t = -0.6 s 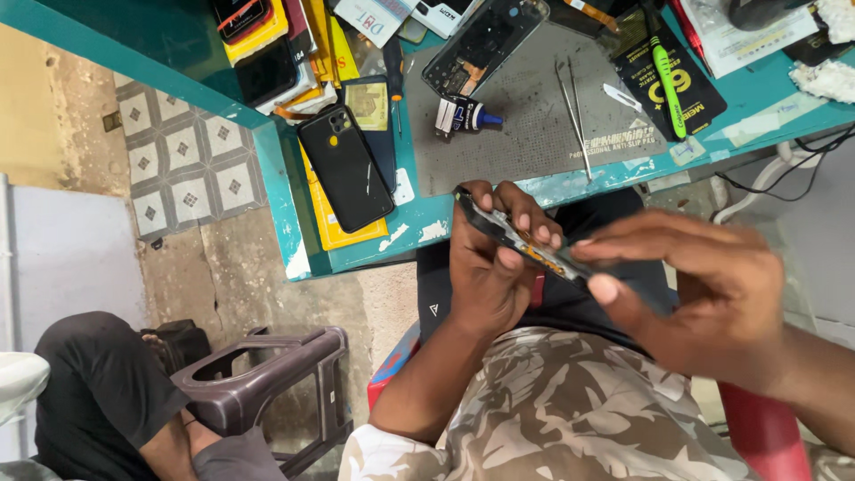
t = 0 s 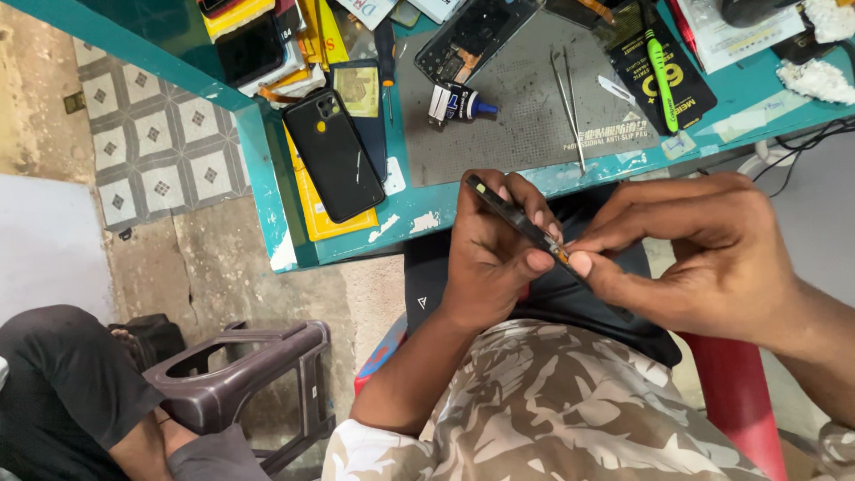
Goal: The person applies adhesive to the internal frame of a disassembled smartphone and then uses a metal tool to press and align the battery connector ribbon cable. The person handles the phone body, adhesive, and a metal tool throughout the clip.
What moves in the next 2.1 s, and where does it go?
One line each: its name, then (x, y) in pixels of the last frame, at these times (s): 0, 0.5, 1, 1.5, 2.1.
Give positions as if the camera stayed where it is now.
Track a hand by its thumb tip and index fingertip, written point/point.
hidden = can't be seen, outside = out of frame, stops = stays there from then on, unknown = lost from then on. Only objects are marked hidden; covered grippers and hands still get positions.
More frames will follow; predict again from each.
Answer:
left hand: (548, 263)/(506, 201) (556, 260)/(516, 200) (561, 267)/(521, 200) (556, 259)/(525, 200) (538, 232)/(520, 185)
right hand: (585, 266)/(583, 254) (585, 275)/(583, 243) (586, 271)/(587, 252) (585, 269)/(585, 255) (575, 258)/(564, 226)

